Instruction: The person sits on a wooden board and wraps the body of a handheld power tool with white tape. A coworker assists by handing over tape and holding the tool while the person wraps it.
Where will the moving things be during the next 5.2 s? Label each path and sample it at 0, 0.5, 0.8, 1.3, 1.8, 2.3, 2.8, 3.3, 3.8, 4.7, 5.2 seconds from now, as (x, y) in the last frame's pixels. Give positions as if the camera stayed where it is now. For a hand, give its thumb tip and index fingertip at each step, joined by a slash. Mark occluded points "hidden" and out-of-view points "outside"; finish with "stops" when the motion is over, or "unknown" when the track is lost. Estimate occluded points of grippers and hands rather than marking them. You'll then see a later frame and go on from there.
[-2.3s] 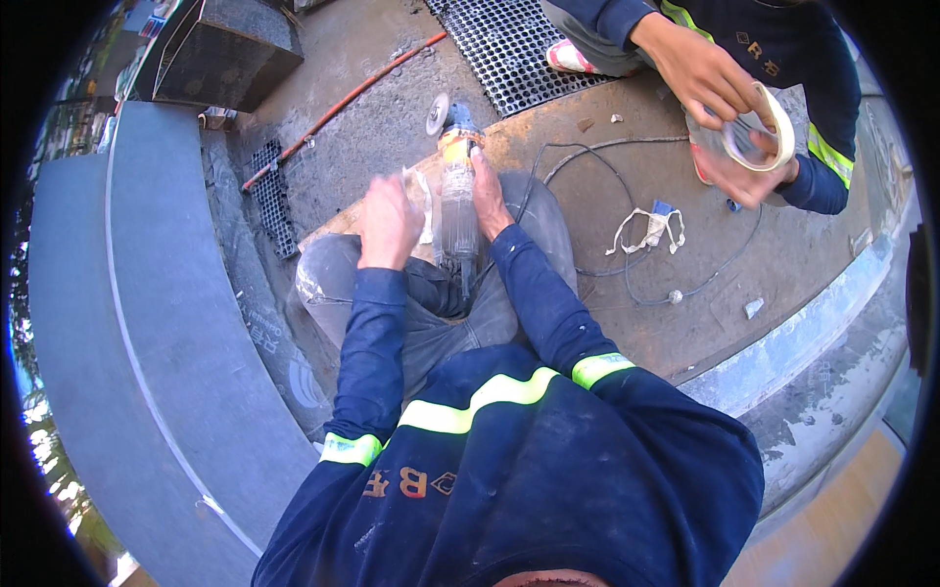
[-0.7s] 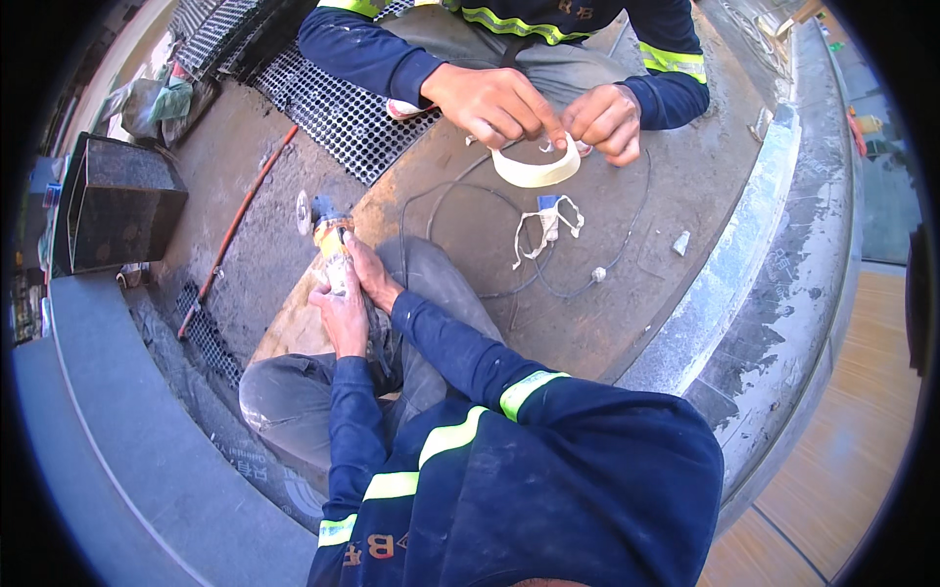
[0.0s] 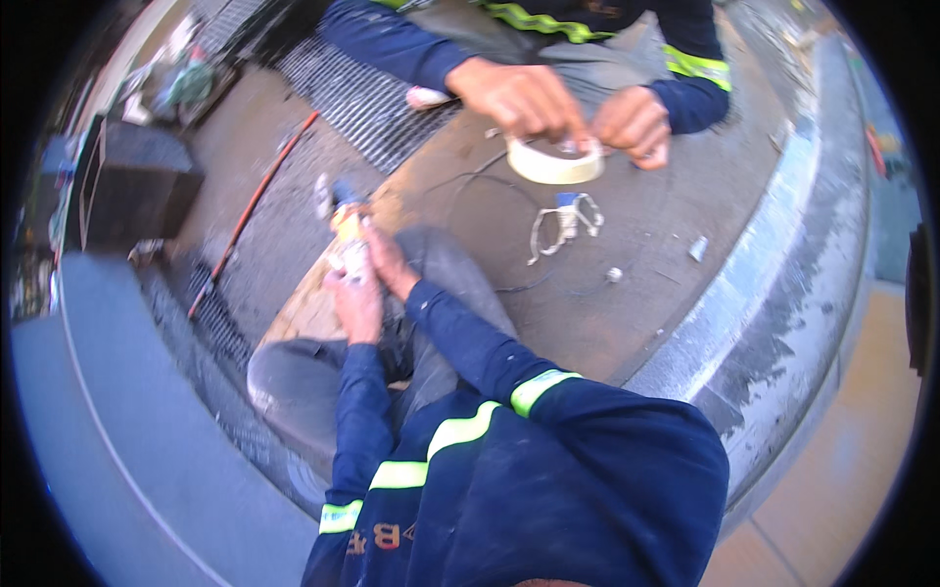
yellow and gray angle grinder: (351, 242) (355, 238) (357, 238) (350, 241) (352, 239) (354, 248) (353, 246) (354, 248) (350, 249) (356, 227) (365, 222)
left hand: (364, 255)/(344, 275) (370, 251)/(343, 269) (371, 250)/(345, 271) (366, 252)/(340, 271) (366, 251)/(343, 270) (369, 252)/(339, 272) (368, 252)/(340, 272) (368, 252)/(340, 272) (366, 251)/(338, 274) (376, 241)/(367, 210) (385, 240)/(377, 203)
right hand: (368, 223)/(357, 227) (374, 215)/(354, 228) (373, 215)/(352, 232) (367, 215)/(344, 233) (369, 219)/(347, 233) (363, 226)/(352, 233) (369, 219)/(348, 230) (368, 218)/(349, 229) (365, 221)/(346, 234) (371, 217)/(353, 220) (394, 204)/(364, 204)

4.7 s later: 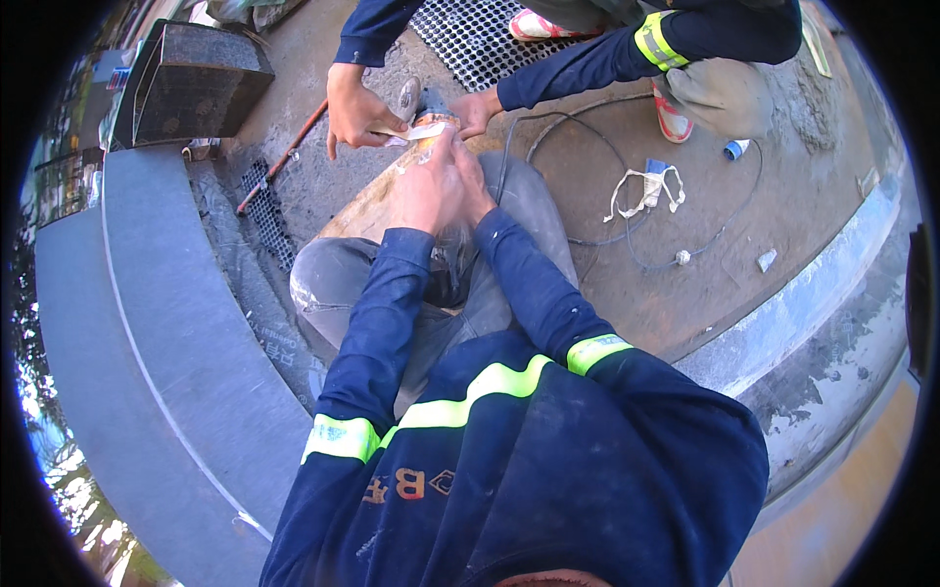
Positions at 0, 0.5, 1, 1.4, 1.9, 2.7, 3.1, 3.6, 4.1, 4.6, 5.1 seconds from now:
yellow and gray angle grinder: (435, 144) (446, 140) (449, 134) (453, 135) (454, 150) (440, 145) (460, 132) (485, 146) (490, 142) (479, 142) (480, 143)
left hand: (455, 162)/(450, 128) (465, 163)/(462, 122) (471, 161)/(469, 121) (470, 173)/(467, 130) (453, 145)/(435, 163) (453, 130)/(430, 148) (470, 126)/(451, 158) (484, 120)/(470, 156) stops
right hand: (453, 137)/(431, 137) (480, 128)/(447, 122) (468, 130)/(449, 122) (476, 125)/(449, 122) (476, 120)/(445, 123) (454, 127)/(444, 129) (478, 122)/(469, 143) (502, 116)/(485, 128) (509, 143)/(499, 142) (489, 137)/(476, 140) (494, 137)/(477, 143)

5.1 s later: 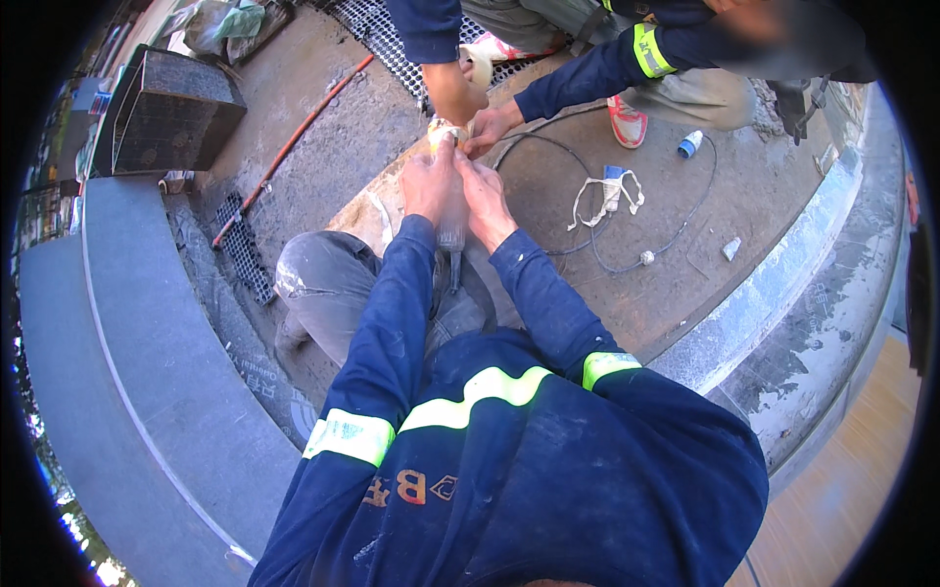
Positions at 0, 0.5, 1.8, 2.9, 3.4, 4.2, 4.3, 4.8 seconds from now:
yellow and gray angle grinder: (448, 158) (446, 150) (452, 143) (453, 155) (463, 153) stops
left hand: (450, 140)/(441, 171) (451, 135)/(441, 161) (459, 131)/(436, 142) (469, 163)/(430, 135) (475, 171)/(448, 137) stops
right hand: (460, 151)/(445, 159) (463, 149)/(445, 154) (467, 116)/(451, 115) (468, 125)/(444, 128) (482, 129)/(453, 131) (483, 130)/(459, 132) (482, 127)/(458, 129) (475, 127)/(457, 128)

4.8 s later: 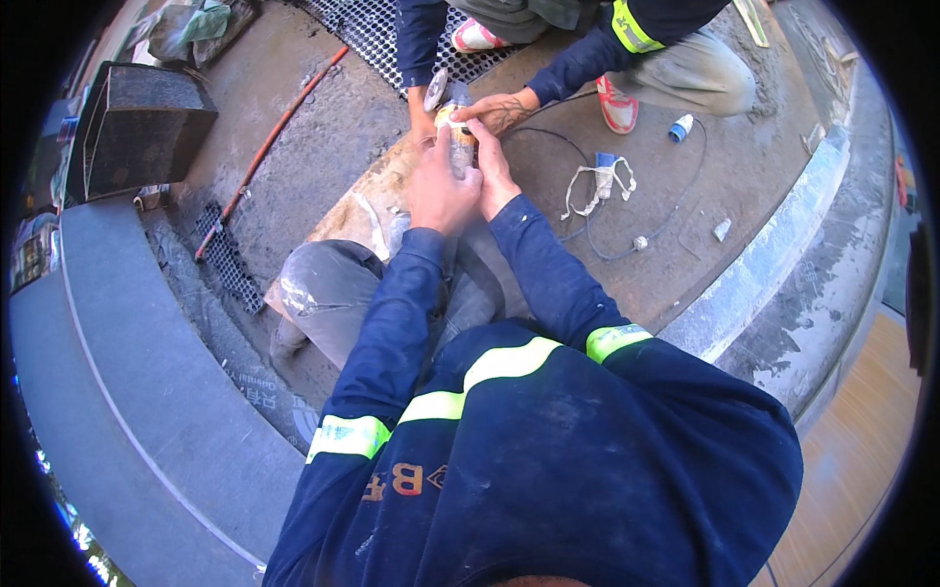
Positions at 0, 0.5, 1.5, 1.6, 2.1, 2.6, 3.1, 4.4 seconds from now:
yellow and gray angle grinder: (460, 147) (456, 137) (457, 159) (457, 162) (452, 160) (451, 164) stops
left hand: (472, 169)/(444, 125) (484, 169)/(469, 123) (472, 175)/(445, 128) (471, 176)/(444, 130) (468, 175)/(440, 129) (467, 179)/(437, 136) (473, 184)/(444, 139) (468, 194)/(445, 144)
right hand: (470, 119)/(451, 120) (474, 140)/(463, 124) (476, 150)/(459, 156) (477, 151)/(460, 156) (484, 146)/(458, 157) (478, 139)/(455, 155) (473, 138)/(452, 150) (464, 133)/(456, 157)

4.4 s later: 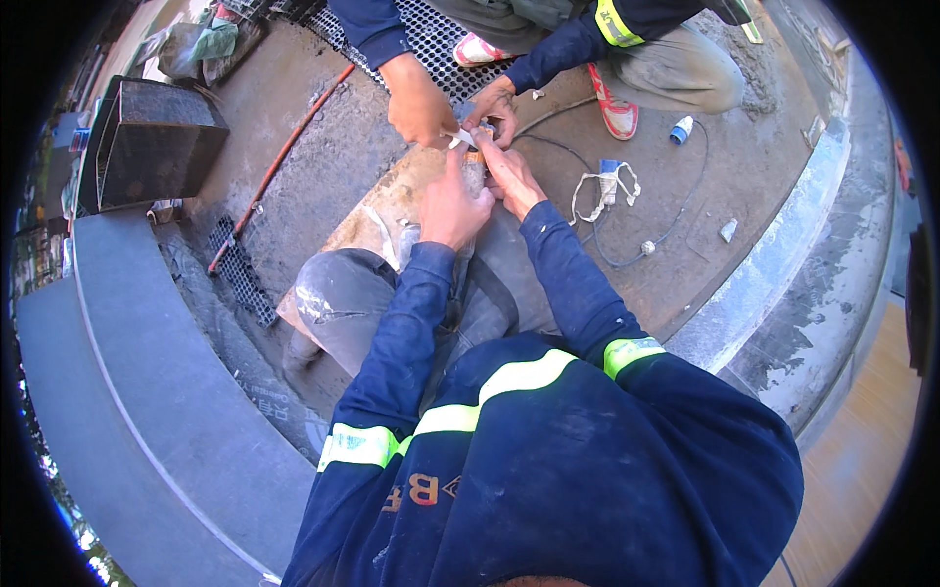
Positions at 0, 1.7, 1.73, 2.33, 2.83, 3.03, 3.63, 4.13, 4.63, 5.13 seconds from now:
yellow and gray angle grinder: (473, 167) (477, 172) (476, 172) (473, 164) (467, 158) (466, 157) (451, 159) (454, 161) (463, 157) (472, 165)
left hand: (485, 192)/(461, 144) (489, 198)/(456, 152) (489, 198)/(457, 152) (489, 192)/(454, 144) (481, 190)/(445, 146) (480, 190)/(444, 145) (467, 190)/(430, 148) (472, 193)/(435, 149) (479, 190)/(445, 144) (483, 189)/(451, 142)
right hand: (479, 133)/(471, 157) (471, 140)/(466, 158) (471, 140)/(466, 157) (472, 135)/(465, 149) (493, 142)/(474, 165) (496, 150)/(476, 167) (481, 160)/(463, 171) (487, 165)/(468, 173) (493, 163)/(475, 168) (498, 166)/(482, 166)

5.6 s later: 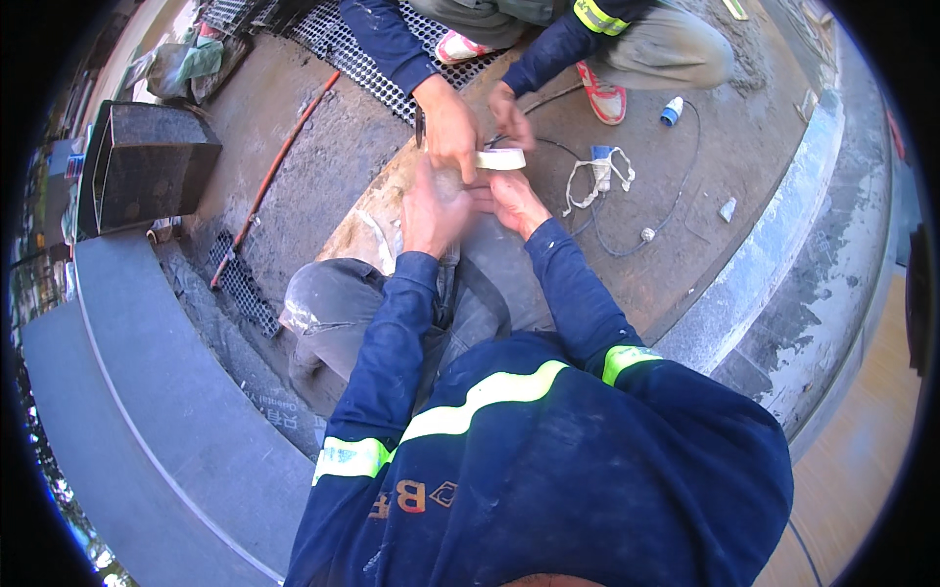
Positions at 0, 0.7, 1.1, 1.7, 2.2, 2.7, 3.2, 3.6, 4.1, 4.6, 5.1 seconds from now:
yellow and gray angle grinder: (448, 176) (456, 175) (465, 171) (469, 161) (465, 168) (460, 175) (460, 173) (466, 170) (465, 172) (469, 171) (477, 165)
left hand: (466, 192)/(428, 155) (468, 197)/(435, 153) (475, 202)/(444, 155) (473, 202)/(444, 154) (471, 200)/(445, 152) (468, 203)/(438, 155) (470, 201)/(435, 149) (476, 201)/(443, 151) (473, 202)/(440, 154) (479, 200)/(442, 150) (493, 191)/(447, 144)
right hand: (474, 164)/(466, 163) (486, 123)/(473, 127) (453, 116)/(452, 124) (424, 136)/(435, 136) (491, 150)/(488, 171) (458, 146)/(465, 160) (462, 143)/(473, 159) (467, 143)/(479, 157) (469, 144)/(478, 162) (476, 142)/(482, 158) (482, 139)/(479, 150)

